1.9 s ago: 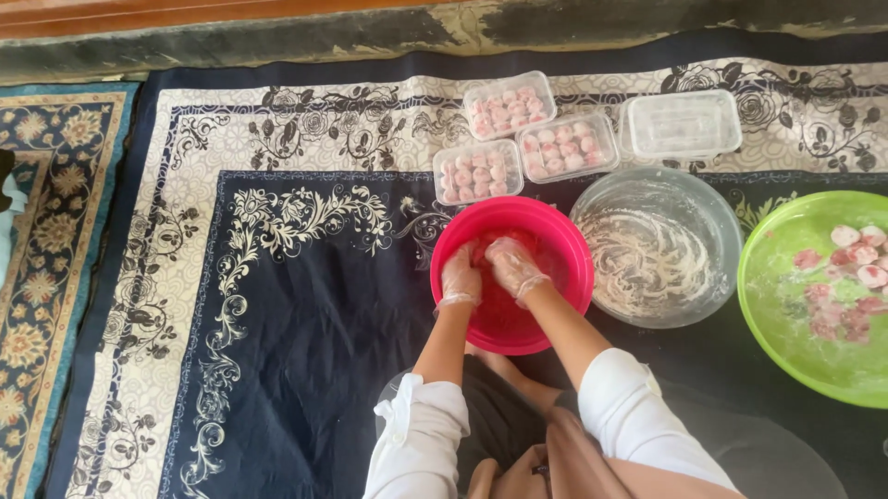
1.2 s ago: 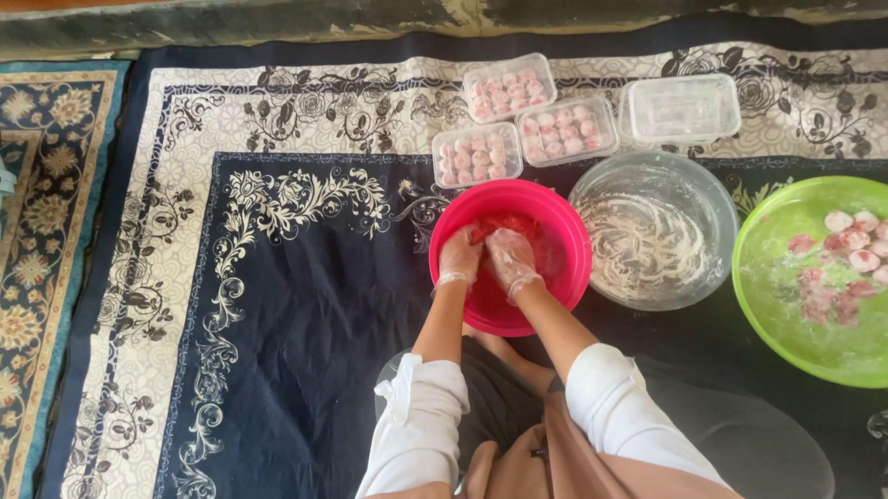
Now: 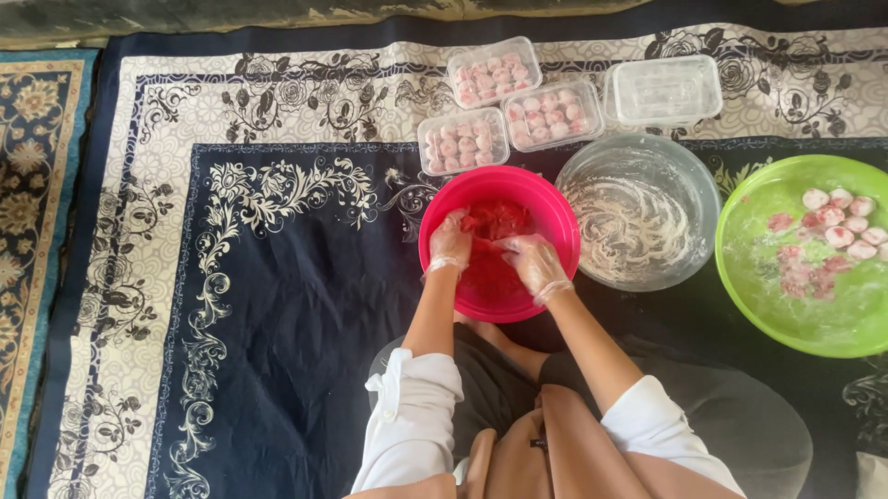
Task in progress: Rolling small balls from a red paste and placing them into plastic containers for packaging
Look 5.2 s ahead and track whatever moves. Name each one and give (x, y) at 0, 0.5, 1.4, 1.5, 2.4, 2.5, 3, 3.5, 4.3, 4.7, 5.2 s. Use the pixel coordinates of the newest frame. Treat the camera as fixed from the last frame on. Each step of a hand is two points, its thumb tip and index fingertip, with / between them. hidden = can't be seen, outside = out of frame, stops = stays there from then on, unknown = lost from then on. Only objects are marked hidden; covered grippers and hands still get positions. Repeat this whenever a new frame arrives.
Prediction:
small lump of red paste: (486, 245) (487, 248) (489, 253) (491, 256) (525, 241) (528, 244) (516, 255) (551, 264) (556, 284) (564, 292) (591, 294)
left hand: (469, 228)/(466, 215) (466, 219)/(466, 198) (484, 251)/(484, 199) (484, 249)/(481, 199) (524, 242)/(519, 218) (527, 251)/(515, 220) (524, 248)/(520, 236) (534, 248)/(551, 255) (552, 280)/(551, 285) (569, 293)/(565, 301) (584, 295)/(586, 298)
right hand: (498, 255)/(494, 248) (471, 263)/(464, 231) (495, 261)/(492, 259) (496, 262)/(492, 257) (521, 251)/(519, 235) (522, 254)/(523, 237) (580, 232)/(578, 208) (546, 287)/(553, 252) (557, 305)/(554, 274) (570, 296)/(564, 289) (589, 303)/(588, 294)

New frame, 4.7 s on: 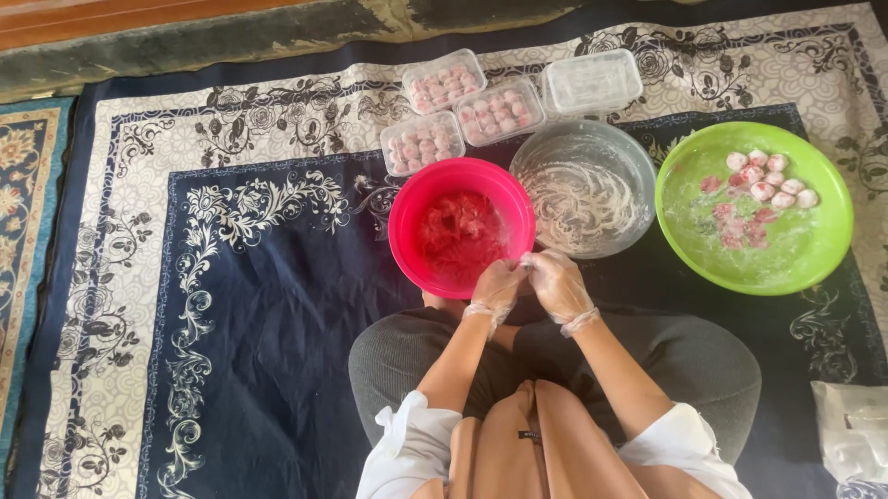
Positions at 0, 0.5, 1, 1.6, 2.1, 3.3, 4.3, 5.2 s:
small lump of red paste: (523, 265) (543, 258) (541, 260) (540, 263) (547, 254) (545, 251) (538, 269) (548, 272)
left hand: (529, 266)/(527, 276) (538, 261)/(541, 265) (541, 256)/(545, 259) (541, 259)/(541, 257) (552, 260)/(553, 265) (548, 253)/(557, 251) (546, 285)/(542, 285) (543, 285)/(544, 275)
right hand: (528, 266)/(521, 260) (541, 264)/(539, 257) (541, 263)/(539, 252) (544, 257)/(540, 252) (543, 262)/(543, 248) (549, 265)/(546, 242) (534, 284)/(520, 261) (543, 284)/(544, 271)

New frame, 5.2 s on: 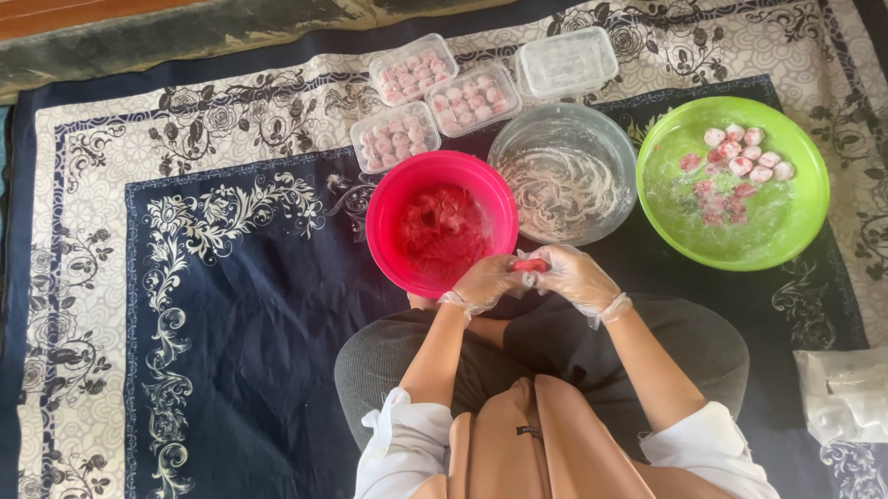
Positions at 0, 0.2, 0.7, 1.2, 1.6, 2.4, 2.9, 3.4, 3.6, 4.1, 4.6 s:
left hand: (525, 278)/(526, 267) (528, 279)/(530, 267) (528, 264)/(527, 266) (533, 280)/(539, 259) (527, 277)/(537, 268) (529, 285)/(539, 269) (543, 252)/(557, 235) (540, 264)/(545, 263) (531, 288)/(542, 259) (528, 274)/(533, 264) (528, 282)/(533, 273)
right hand: (525, 278)/(525, 264) (536, 273)/(533, 265) (531, 266)/(528, 259) (532, 272)/(531, 257) (548, 273)/(543, 267) (556, 265)/(553, 264) (530, 279)/(533, 244) (553, 256)/(544, 238) (530, 277)/(521, 249) (518, 283)/(519, 258) (543, 279)/(541, 269)

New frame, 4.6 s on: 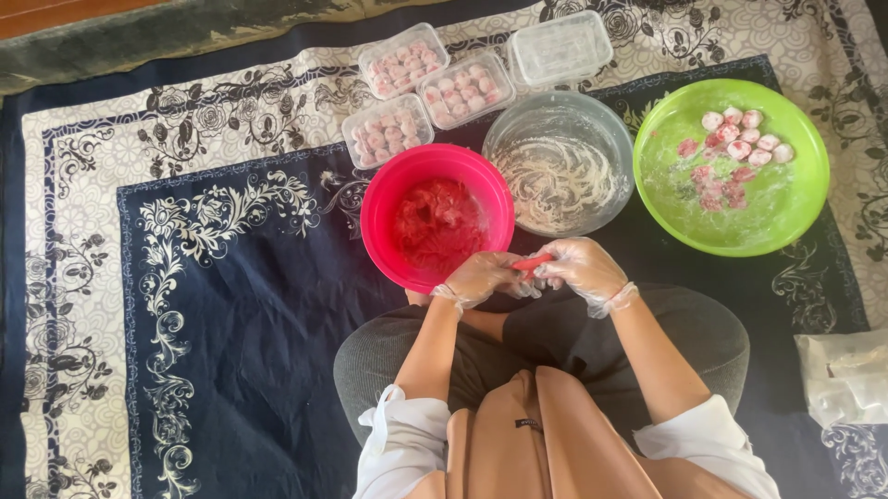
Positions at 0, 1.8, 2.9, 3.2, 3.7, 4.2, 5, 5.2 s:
small lump of red paste: (531, 262) (530, 244) (528, 256) (529, 255) (536, 256) (537, 263) (540, 256) (535, 250)
left hand: (523, 275)/(529, 265) (524, 264)/(536, 251) (529, 244)/(535, 243) (533, 271)/(526, 256) (524, 253)/(524, 251) (525, 255)/(524, 256) (524, 258)/(526, 256) (537, 263)/(534, 255)
right hand: (539, 271)/(537, 261) (516, 255)/(525, 243) (518, 267)/(519, 254) (532, 261)/(528, 258) (550, 250)/(546, 244) (542, 247)/(540, 249) (549, 258)/(550, 253) (540, 257)/(542, 247)

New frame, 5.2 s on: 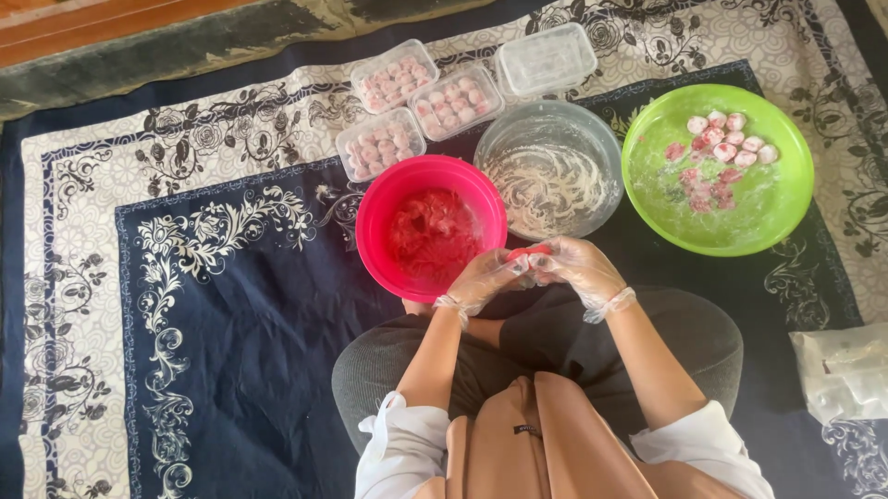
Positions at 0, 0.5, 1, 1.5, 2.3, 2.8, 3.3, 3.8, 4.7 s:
left hand: (529, 266)/(526, 259) (518, 265)/(517, 258) (529, 264)/(532, 259) (521, 258)/(523, 255) (534, 251)/(522, 235) (531, 266)/(529, 259) (538, 269)/(533, 258) (528, 258)/(526, 256) (527, 240)/(552, 247)
right hand: (532, 261)/(534, 251) (554, 248)/(552, 250) (525, 254)/(531, 243) (524, 260)/(518, 250) (527, 258)/(529, 251) (536, 266)/(537, 254) (533, 269)/(532, 255) (533, 260)/(529, 248) (529, 251)/(533, 250)

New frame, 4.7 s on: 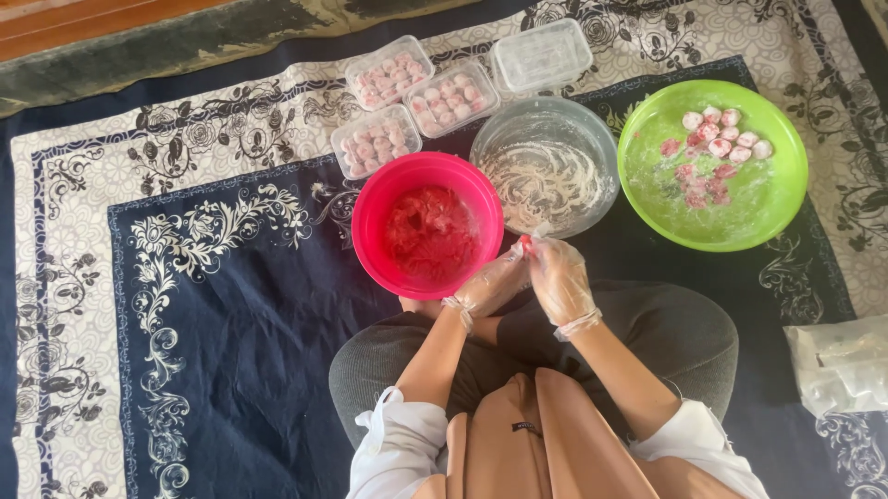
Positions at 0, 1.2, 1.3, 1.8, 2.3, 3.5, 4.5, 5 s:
small lump of red paste: (526, 243) (512, 250) (507, 253) (518, 256) (532, 245) hidden hidden hidden
left hand: (523, 240)/(548, 247) (530, 262)/(527, 246) (528, 271)/(522, 252) (523, 262)/(525, 254) (505, 236)/(541, 239) (457, 221)/(503, 225) (473, 247)/(469, 218) (469, 232)/(496, 221)
right hand: (524, 251)/(529, 250) (527, 252)/(517, 242) (529, 256)/(521, 246) (533, 254)/(525, 240) (520, 254)/(518, 239) (488, 266)/(488, 265) (459, 245)/(451, 208) (456, 232)/(472, 183)

